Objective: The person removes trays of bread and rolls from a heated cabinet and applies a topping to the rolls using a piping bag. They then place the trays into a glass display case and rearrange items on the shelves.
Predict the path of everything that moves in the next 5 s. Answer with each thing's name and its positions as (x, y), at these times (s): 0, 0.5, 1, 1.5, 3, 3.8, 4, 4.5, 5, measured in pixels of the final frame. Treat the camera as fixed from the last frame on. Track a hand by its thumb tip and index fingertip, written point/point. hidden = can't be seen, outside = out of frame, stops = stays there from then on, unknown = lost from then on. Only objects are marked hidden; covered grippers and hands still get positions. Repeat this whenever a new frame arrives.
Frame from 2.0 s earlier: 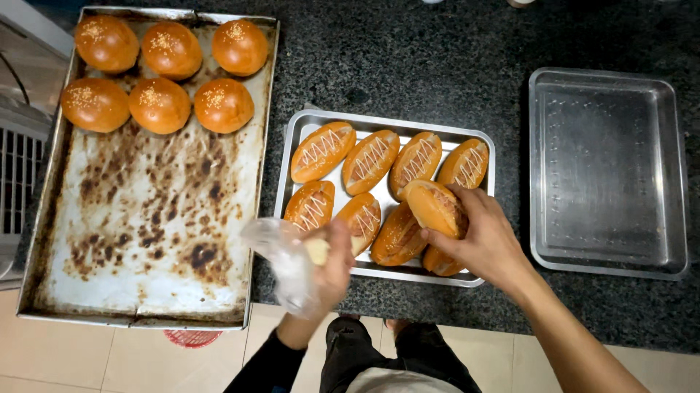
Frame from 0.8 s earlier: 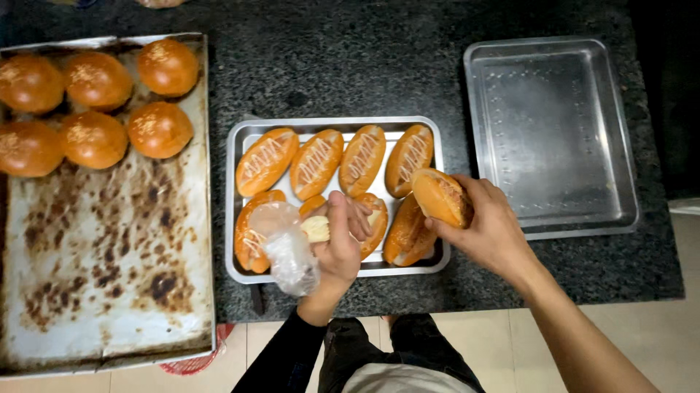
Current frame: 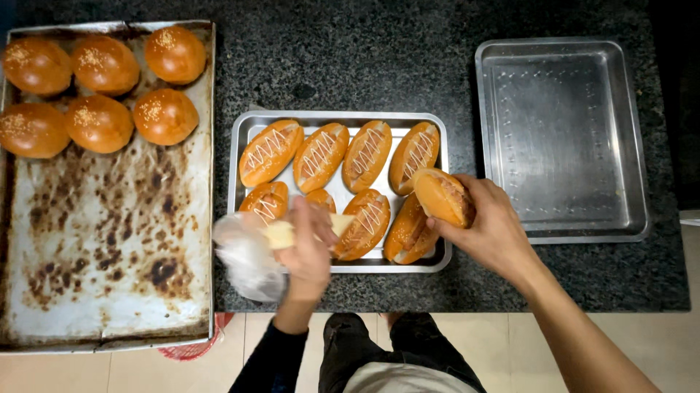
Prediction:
piping bag of cream sauce: (280, 237) (286, 251) (274, 243) (333, 215) (274, 241) (64, 134) outside (87, 84) (73, 58)
sausage roll: (443, 198) (442, 202) (447, 197) (448, 191) (429, 157) (258, 121) (200, 109) (169, 103) (169, 103)
left hand: (297, 201)/(320, 232) (304, 214)/(318, 246) (285, 209)/(321, 235) (356, 187)/(367, 226) (214, 228)/(267, 233) (55, 141)/(128, 158) (29, 101)/(113, 131) (174, 92)/(188, 143) (163, 73)/(175, 119)
right hand: (432, 225)/(455, 178) (428, 229)/(453, 182) (434, 223)/(460, 178) (435, 221)/(457, 176) (411, 197)/(416, 137) (297, 179)/(281, 117) (278, 145)/(290, 90) (302, 127)/(315, 108) (299, 118)/(313, 102)

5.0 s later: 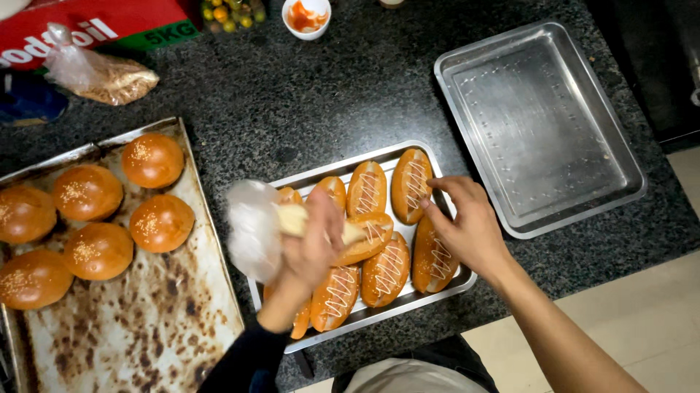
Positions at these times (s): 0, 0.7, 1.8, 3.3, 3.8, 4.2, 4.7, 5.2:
piping bag of cream sauce: (289, 222) (257, 233) hidden outside outside stops
sausage roll: (362, 238) (362, 238) (362, 238) (362, 238) (362, 238) (362, 238) (362, 238) (521, 188)
steel tray of sausage rolls: (361, 245) (361, 245) (361, 245) (361, 245) (361, 245) (361, 245) (530, 150) (535, 230)
left hand: (317, 194)/(327, 231) (299, 198)/(317, 232) (184, 207)/(224, 228) (505, 84)/(456, 56) (394, 175)/(384, 162) (462, 223)/(458, 219) (445, 197)/(441, 199) (439, 256)/(424, 249)
right hand: (426, 202)/(431, 181) (421, 198)/(425, 177) (369, 215)/(365, 202) outside (571, 2)/(543, 8) (570, 105)/(555, 99) (629, 137)/(600, 138) (674, 150)/(635, 153)

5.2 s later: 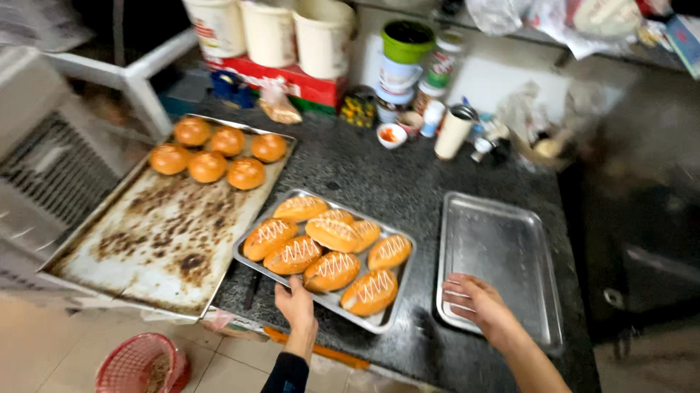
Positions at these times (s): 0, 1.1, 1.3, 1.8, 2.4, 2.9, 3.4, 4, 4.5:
sausage roll: (334, 234) outside hidden hidden hidden hidden hidden hidden hidden
steel tray of sausage rolls: (326, 258) outside outside hidden hidden hidden hidden hidden hidden
right hand: (461, 280)/(448, 279) outside outside unknown

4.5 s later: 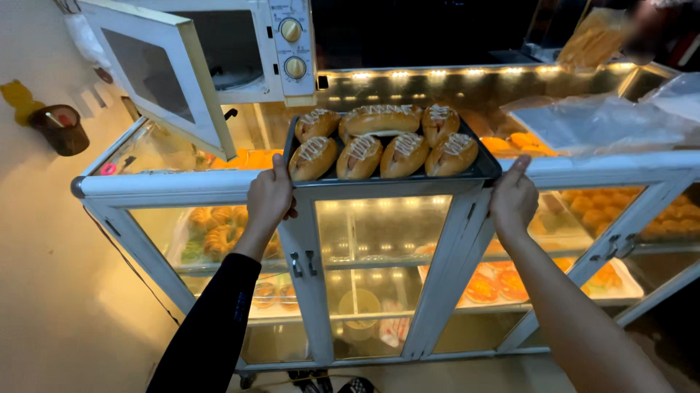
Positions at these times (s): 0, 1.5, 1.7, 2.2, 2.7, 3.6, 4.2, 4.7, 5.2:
sausage roll: (381, 120) (381, 120) (381, 120) (381, 120) (371, 121) (400, 304) outside (354, 293) (359, 274)
steel tray of sausage rolls: (386, 150) (363, 150) (363, 150) (363, 150) (374, 154) (400, 323) outside (351, 315) (355, 298)
white-framed glass display door: (377, 273) (406, 310) (439, 343) (507, 356) (563, 348) stops
white-framed glass display door: (219, 278) (219, 278) (219, 278) (219, 278) (212, 284) (234, 343) stops
left hand: (276, 155)/(292, 195) (382, 255)/(399, 268) (419, 265)/(423, 271) (355, 231)/(348, 232) (312, 268)/(311, 272) outside/(332, 356) outside (333, 359)/(332, 349) (339, 332)/(338, 327)
right hand: (513, 158)/(488, 200) (461, 237)/(455, 236) (436, 233)/(461, 216) (464, 253)/(509, 240) (409, 174)/(396, 179) (442, 354)/(426, 335) outside (416, 375)/(415, 363) (414, 366)/(409, 364)

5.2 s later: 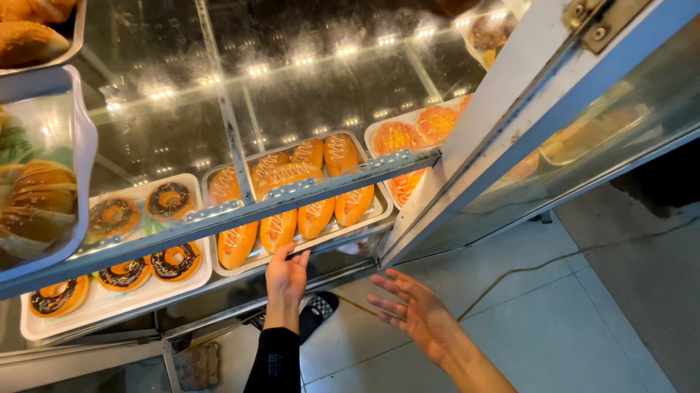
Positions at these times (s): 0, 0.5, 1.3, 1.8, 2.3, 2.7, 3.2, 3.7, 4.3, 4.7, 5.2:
steel tray of sausage rolls: (297, 203) (308, 204) (304, 206) (297, 233) stops
white-framed glass display door: (569, 147) (569, 147) (569, 147) (569, 147) outside outside hidden outside outside outside outside
white-framed glass display door: (87, 380) (87, 380) (87, 380) (87, 380) (87, 380) (87, 380) (87, 380) outside outside outside hidden
left hand: (289, 244)/(287, 238) (308, 253)/(315, 259) (304, 255)/(313, 260) (325, 243)/(331, 247) (456, 196)/(450, 186) (572, 223)/(512, 162) outside (138, 263)/(148, 272) (145, 230)/(164, 248) (153, 231)/(166, 243) unknown
right hand: (398, 280)/(389, 271) (394, 281)/(385, 282) (405, 288)/(395, 289) (497, 213)/(495, 188) outside outside unknown

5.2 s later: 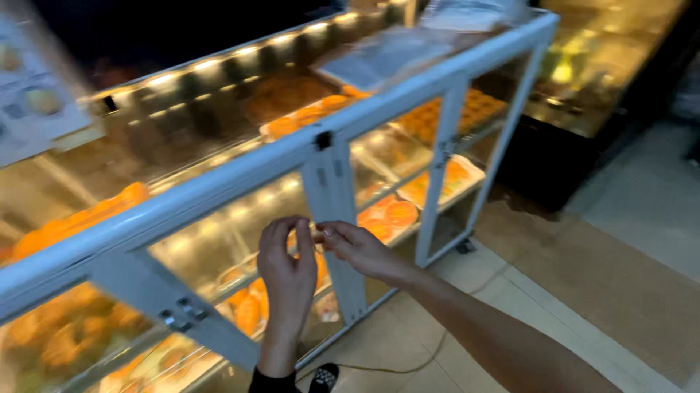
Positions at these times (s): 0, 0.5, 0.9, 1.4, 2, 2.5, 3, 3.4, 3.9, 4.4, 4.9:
left hand: (305, 224)/(301, 221) outside outside outside outside outside outside outside outside outside outside
right hand: (325, 233)/(317, 224) outside outside outside outside outside outside outside outside outside outside

